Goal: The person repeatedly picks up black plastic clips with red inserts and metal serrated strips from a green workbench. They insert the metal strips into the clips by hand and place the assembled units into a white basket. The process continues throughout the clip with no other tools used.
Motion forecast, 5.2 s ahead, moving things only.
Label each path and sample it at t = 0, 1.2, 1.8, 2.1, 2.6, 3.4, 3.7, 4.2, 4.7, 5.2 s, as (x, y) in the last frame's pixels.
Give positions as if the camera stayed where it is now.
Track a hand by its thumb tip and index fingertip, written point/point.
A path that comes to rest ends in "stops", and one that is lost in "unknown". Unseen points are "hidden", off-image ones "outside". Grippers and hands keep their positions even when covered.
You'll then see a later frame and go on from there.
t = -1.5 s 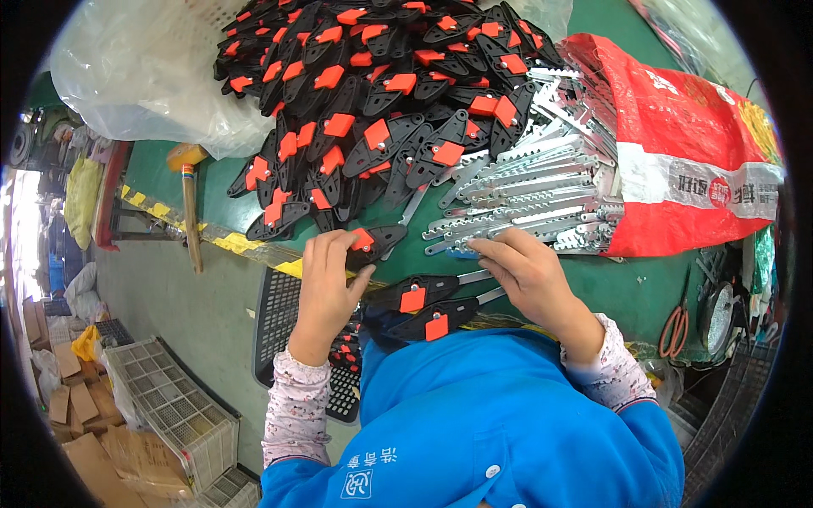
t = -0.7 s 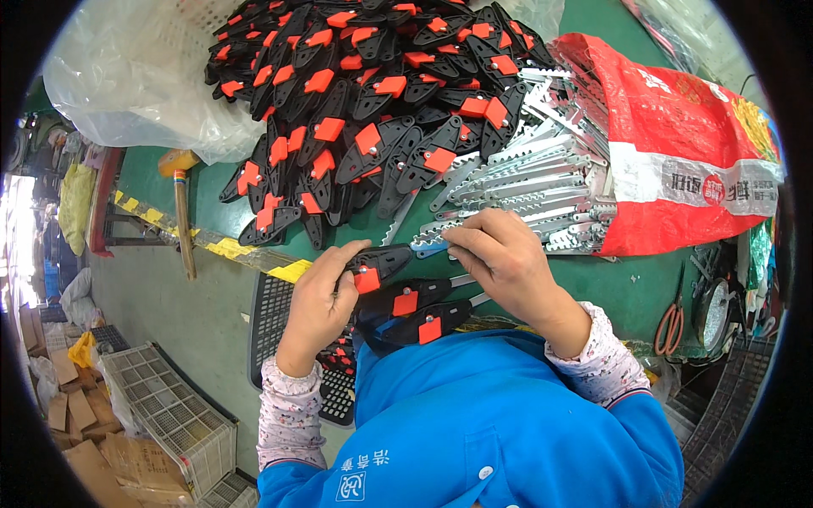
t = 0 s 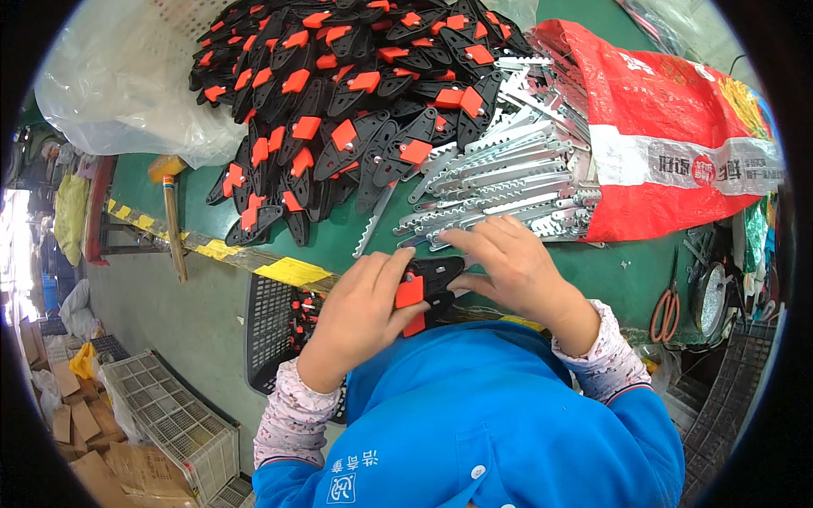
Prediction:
black clip with red insert: hidden (330, 256) (388, 280) (387, 281) (415, 292) (417, 307) stops
black clip with red insert: hidden hidden (380, 176) (380, 176) (380, 176) (383, 182) (384, 184) (420, 208) (390, 250) (396, 265)
serrated metal strip: hidden (384, 249) (474, 263) (465, 263) (476, 269) (478, 285) stops
serrated metal strip: hidden hidden hidden hidden hidden hidden hidden (466, 236) (450, 235) (439, 246)
left hand: (422, 315)/(411, 248) (357, 269)/(322, 270) (394, 298)/(388, 254) (393, 300)/(384, 257) (412, 319)/(418, 265) (428, 194)/(409, 161) (400, 224)/(387, 204) (403, 206)/(424, 193) (377, 242)/(391, 222) (395, 279)/(395, 232)
right hand: (455, 289)/(447, 247) (424, 260)/(414, 243) (478, 274)/(482, 261) (467, 275)/(472, 262) (470, 284)/(485, 267) (470, 239)/(468, 231) (482, 234)/(482, 219) (489, 236)/(481, 222) (461, 245)/(453, 224) (449, 252)/(440, 222)

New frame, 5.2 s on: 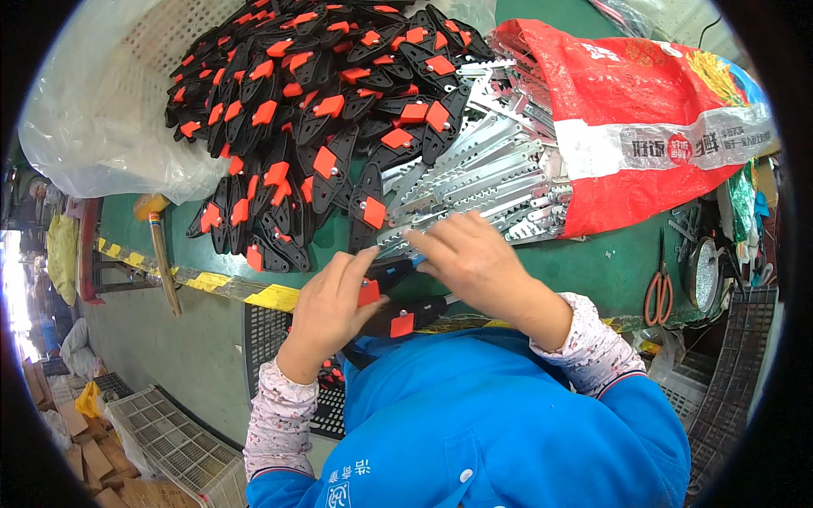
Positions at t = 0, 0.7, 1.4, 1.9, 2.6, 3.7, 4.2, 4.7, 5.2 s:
black clip with red insert: (375, 283) (371, 311) (371, 311) (371, 311) (371, 311) (371, 311) (371, 311) hidden hidden
black clip with red insert: (368, 211) (368, 211) (360, 275) (366, 285) (368, 297) hidden hidden hidden hidden
black clip with red insert: hidden hidden (360, 188) (360, 188) (366, 195) (336, 281) (372, 286) hidden hidden
black clip with red insert: (329, 166) (329, 166) (329, 166) (329, 166) (329, 166) (329, 166) (329, 166) (329, 166) (334, 238)
serrated metal strip: hidden hidden (463, 220) (452, 234) (419, 277) (416, 270) hidden hidden hidden
serrated metal strip: hidden hidden hidden hidden hidden (390, 252) (426, 263) (419, 298) hidden
left hand: (380, 296)/(374, 250) (371, 256)/(358, 240) (368, 296)/(359, 248) (378, 303)/(373, 252) (393, 314)/(378, 274) (359, 295)/(335, 252) (386, 304)/(369, 256) (401, 342)/(386, 294) (327, 273)/(343, 239)
right hand: (429, 264)/(416, 236) (443, 255)/(440, 246) (466, 215)/(462, 205) (445, 237)/(441, 228) (372, 233)/(373, 173) (416, 250)/(378, 232) (430, 275)/(427, 240) (471, 245)/(463, 221) (419, 256)/(402, 231)

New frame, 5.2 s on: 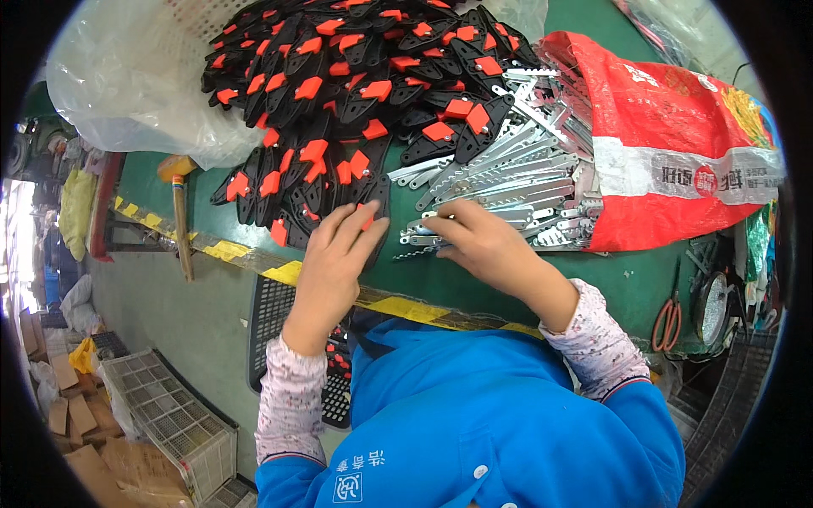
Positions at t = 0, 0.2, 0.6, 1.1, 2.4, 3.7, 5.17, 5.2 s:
black clip with red insert: (371, 220) (373, 225) (383, 296) (384, 290) (412, 314) stops
black clip with red insert: hidden hidden hidden hidden hidden (366, 264) (395, 289) (392, 290)
serrated metal strip: hidden hidden (453, 232) (431, 265) (457, 283) stops
serrated metal strip: hidden hidden hidden hidden hidden (438, 227) (449, 270) (445, 270)
left hand: (353, 256)/(374, 224) (361, 256)/(390, 224) (391, 310)/(381, 265) (388, 305)/(381, 259) (323, 146)/(296, 134) (380, 283)/(363, 236) (420, 303)/(403, 266) (420, 302)/(403, 267)
right hand: (447, 251)/(435, 223) (477, 236)/(472, 216) (468, 228)/(461, 215) (458, 273)/(437, 256) (458, 276)/(457, 269) (452, 257)/(449, 238) (469, 246)/(466, 229) (469, 242)/(466, 227)

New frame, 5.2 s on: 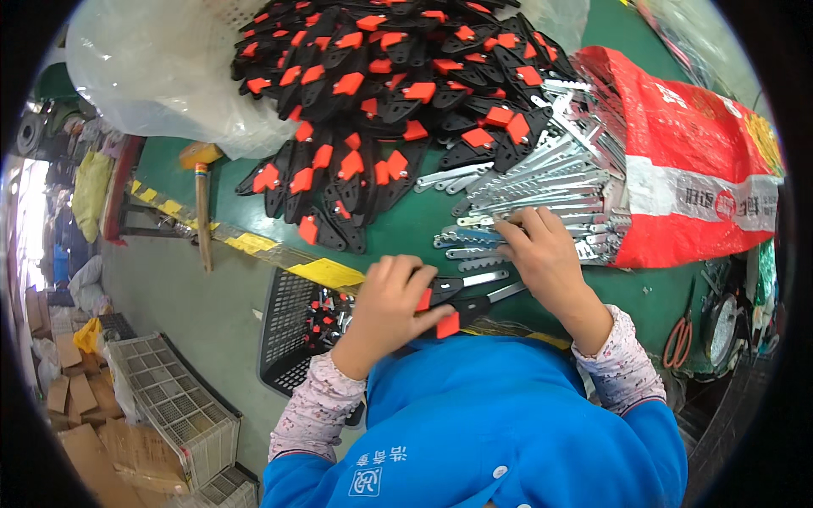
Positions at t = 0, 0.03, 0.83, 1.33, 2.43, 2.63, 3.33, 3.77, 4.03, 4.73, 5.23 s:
black clip with red insert: hidden hidden (376, 230) (410, 285) (420, 299) (423, 293) (423, 293) (423, 293) hidden hidden hidden
black clip with red insert: hidden hidden (359, 188) (359, 188) (359, 188) (364, 202) (383, 252) (422, 271) (464, 296) hidden hidden
black clip with red insert: (318, 227) (318, 227) (318, 227) (318, 227) (318, 227) (318, 227) (318, 227) (318, 227) (318, 227) (318, 227) (342, 250)
serrated metal strip: hidden hidden (476, 211) (459, 260) hidden hidden (475, 267) hidden hidden hidden hidden
serrated metal strip: hidden hidden hidden hidden (440, 245) (450, 247) (466, 250) (482, 264) hidden hidden hidden
left hand: (444, 308)/(430, 270) (444, 307)/(430, 271) (358, 234)/(370, 206) (413, 301)/(417, 249) (431, 306)/(428, 269) (352, 223)/(377, 188) (396, 270)/(383, 224) (421, 295)/(423, 243) (466, 331)/(464, 266) (329, 292)/(307, 267) (344, 264)/(336, 235)
right hand: (496, 254)/(494, 236) (495, 249)/(494, 234) (485, 234)/(473, 212) (473, 269)/(467, 246) (450, 256)/(451, 242) (460, 257)/(460, 243) (477, 254)/(478, 248) (488, 278)/(490, 257) (487, 316)/(476, 268) (533, 269)/(528, 263) (516, 259)/(514, 246)

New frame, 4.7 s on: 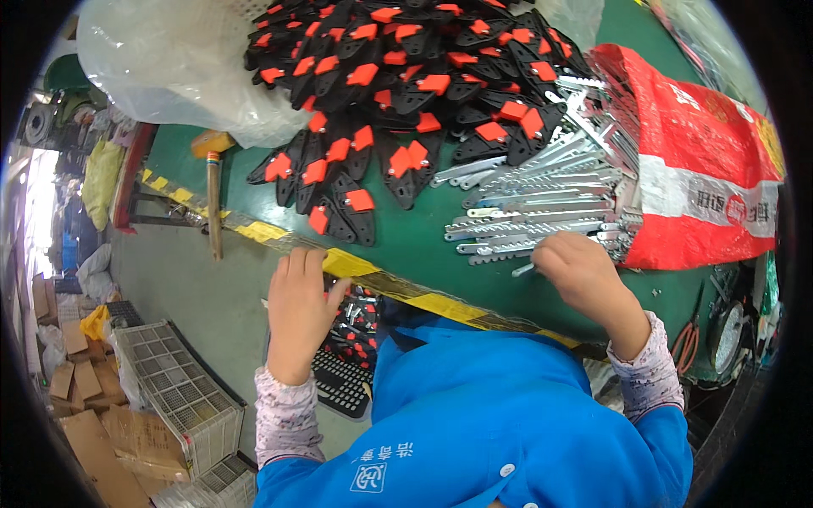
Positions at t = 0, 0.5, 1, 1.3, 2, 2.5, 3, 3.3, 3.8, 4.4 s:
black clip with red insert: (328, 218) (357, 240) (378, 271) (398, 282) (429, 278) (471, 302) (413, 328) hidden hidden hidden
black clip with red insert: (354, 204) (354, 204) (354, 204) (354, 204) (354, 204) (354, 204) (354, 204) (409, 238) (403, 268) (406, 273)
serrated metal strip: hidden (513, 250) (490, 254) (478, 266) (497, 264) (515, 286) hidden hidden hidden hidden
serrated metal strip: hidden hidden hidden hidden hidden hidden hidden hidden (508, 248) (488, 244)
left hand: (341, 282)/(321, 256) (358, 255)/(350, 225) (380, 274)/(362, 261) (394, 289)/(387, 270) (421, 289)/(423, 256) (459, 315)/(463, 278) (425, 339)/(413, 307) (360, 324)/(348, 288) (409, 285)/(396, 244) (407, 292)/(404, 247)
right hand: (546, 267)/(542, 260) (530, 256)/(528, 242) (506, 269)/(510, 252) (499, 277)/(502, 260) (524, 276)/(523, 257) (517, 292)/(507, 273) (452, 336)/(435, 318) (419, 275)/(417, 241) (520, 257)/(521, 242) (488, 260)/(488, 251)

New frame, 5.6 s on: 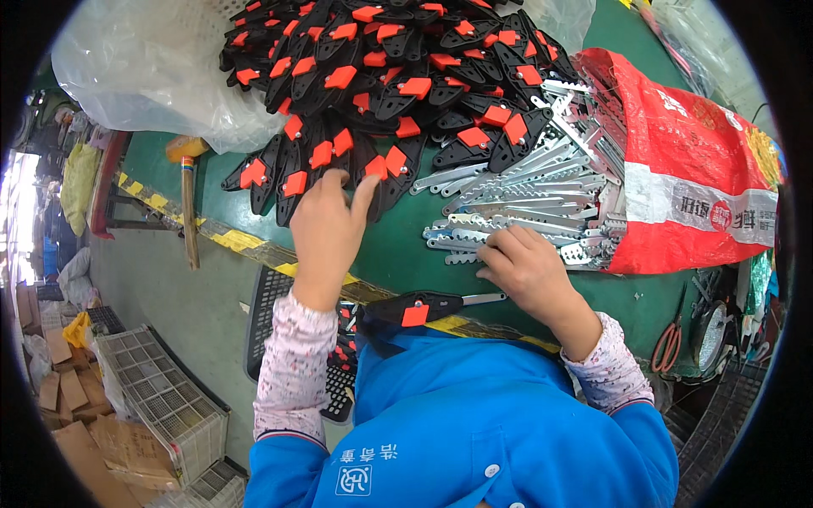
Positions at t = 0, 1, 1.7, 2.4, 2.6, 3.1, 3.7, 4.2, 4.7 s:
black clip with red insert: (373, 173) (374, 261) (396, 275) (409, 285) (403, 287) (403, 287) (403, 287) (403, 287) hidden
black clip with red insert: (400, 164) (400, 164) (400, 164) (400, 164) (408, 169) (375, 205) (403, 236) (415, 262) (438, 282)
serrated metal strip: hidden (468, 246) (453, 272) (472, 269) (468, 272) (468, 272) (468, 272) (468, 272) hidden
serrated metal strip: hidden hidden hidden hidden hidden (453, 232) (469, 246) (476, 257) (491, 279)
left hand: (371, 184)/(347, 180) (360, 272)/(364, 233) (388, 291)/(391, 248) (406, 277)/(406, 237) (389, 190)/(406, 163) (352, 232)/(390, 195) (387, 256)/(401, 207) (410, 282)/(420, 232) (432, 321)/(438, 260)
right hand: (491, 271)/(487, 257) (479, 257)/(478, 246) (466, 276)/(466, 266) (483, 240)/(480, 224) (473, 239)/(466, 225) (469, 238)/(464, 225) (477, 252)/(478, 241) (481, 272)/(493, 257) (500, 272)/(499, 251)

